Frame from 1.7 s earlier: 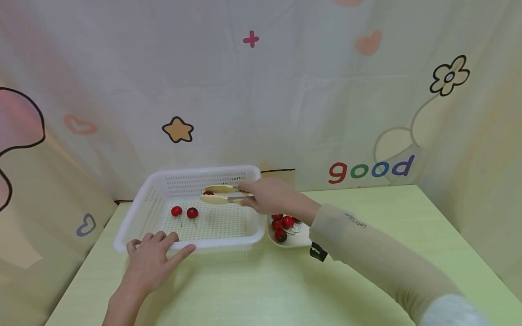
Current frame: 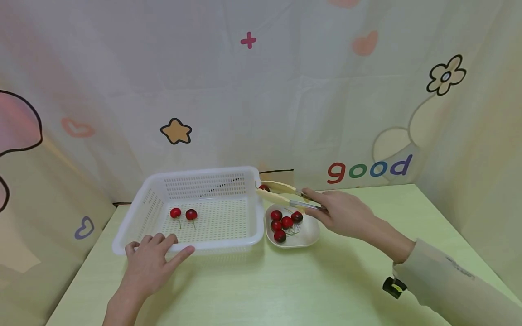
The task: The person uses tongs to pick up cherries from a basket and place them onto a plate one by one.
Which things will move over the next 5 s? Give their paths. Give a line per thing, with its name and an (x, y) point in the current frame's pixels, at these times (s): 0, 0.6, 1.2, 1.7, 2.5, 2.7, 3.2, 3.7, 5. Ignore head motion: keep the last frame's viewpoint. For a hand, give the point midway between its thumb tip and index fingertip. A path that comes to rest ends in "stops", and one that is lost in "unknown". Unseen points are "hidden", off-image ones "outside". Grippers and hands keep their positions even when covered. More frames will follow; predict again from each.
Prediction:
yellow-tipped metal tongs: (293, 198) (312, 206) (326, 221) (327, 226) (325, 224) (323, 219) (316, 204) (301, 198) (247, 192)
dark red cherry: (263, 190) (283, 196) (298, 214) (299, 221) (295, 230) stops
right hand: (304, 200) (321, 208) (334, 220) (335, 225) (335, 223) (332, 219) (326, 205) (312, 200) (261, 193)

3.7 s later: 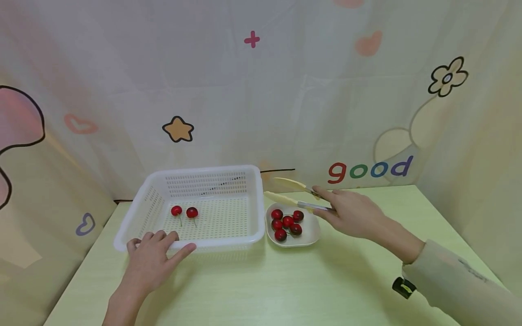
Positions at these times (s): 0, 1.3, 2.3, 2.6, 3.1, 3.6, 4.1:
yellow-tipped metal tongs: (302, 197) (249, 191) (214, 199) (207, 204) (205, 208) (208, 211) (211, 213)
right hand: (313, 199) (262, 191) (230, 199) (223, 203) (220, 205) (222, 208) (224, 211)

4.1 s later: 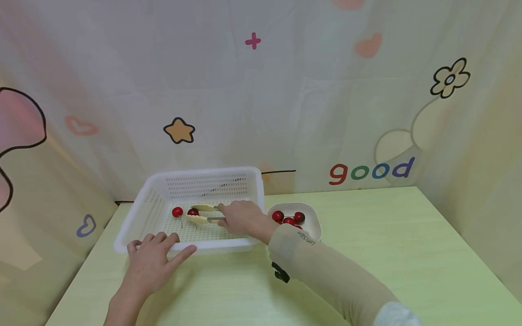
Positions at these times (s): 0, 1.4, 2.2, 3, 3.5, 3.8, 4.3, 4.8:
yellow-tipped metal tongs: (211, 215) (211, 206) (224, 199) (245, 194) (254, 194) (262, 195) (281, 197) (299, 205)
dark red cherry: (193, 214) (191, 203) (201, 195) (218, 188) (226, 188) (232, 186) (250, 189) (270, 195)
right hand: (224, 212) (226, 206) (239, 200) (259, 196) (269, 197) (276, 198) (293, 200) (311, 207)

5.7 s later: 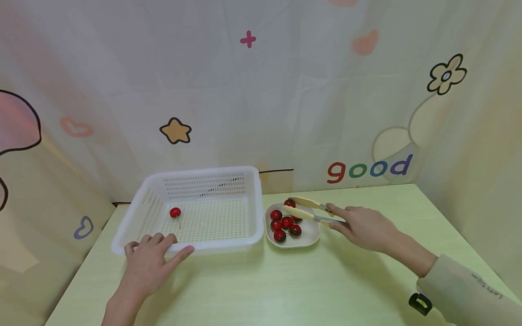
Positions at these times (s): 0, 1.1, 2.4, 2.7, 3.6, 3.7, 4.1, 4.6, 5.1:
yellow-tipped metal tongs: (317, 213) (317, 213) (295, 194) (288, 192) (262, 192) (259, 193) (246, 191) (227, 193) (212, 198)
right hand: (326, 213) (326, 213) (306, 197) (300, 195) (275, 194) (272, 194) (259, 192) (241, 194) (224, 199)

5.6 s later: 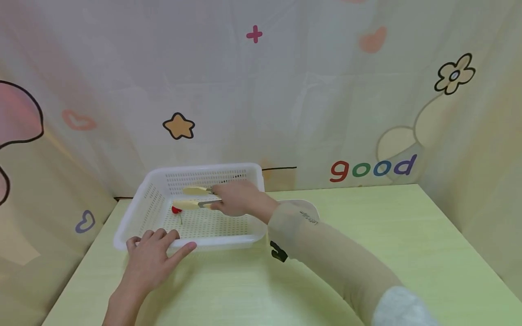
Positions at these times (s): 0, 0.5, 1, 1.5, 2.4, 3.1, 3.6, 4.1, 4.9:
yellow-tipped metal tongs: (203, 198) (196, 205) (195, 209) (197, 207) (202, 196) (221, 187) (238, 184) (259, 185) (293, 190)
bright red cherry: (176, 209) (176, 209) (176, 209) (178, 206) (179, 194) (195, 182) (209, 177) (228, 175) (262, 175)
right hand: (219, 201) (212, 206) (211, 210) (214, 210) (218, 202) (235, 190) (252, 186) (270, 187) (305, 193)

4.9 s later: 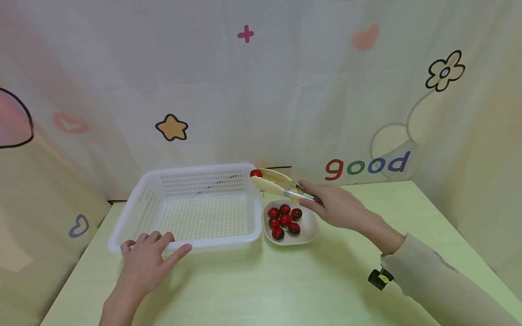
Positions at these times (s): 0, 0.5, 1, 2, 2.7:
yellow-tipped metal tongs: (288, 189) (309, 195) (326, 213) (332, 225) (354, 215)
bright red cherry: (256, 175) (278, 180) (295, 197) (305, 224) (305, 224)
right hand: (299, 192) (318, 198) (334, 213) (339, 226) (360, 221)

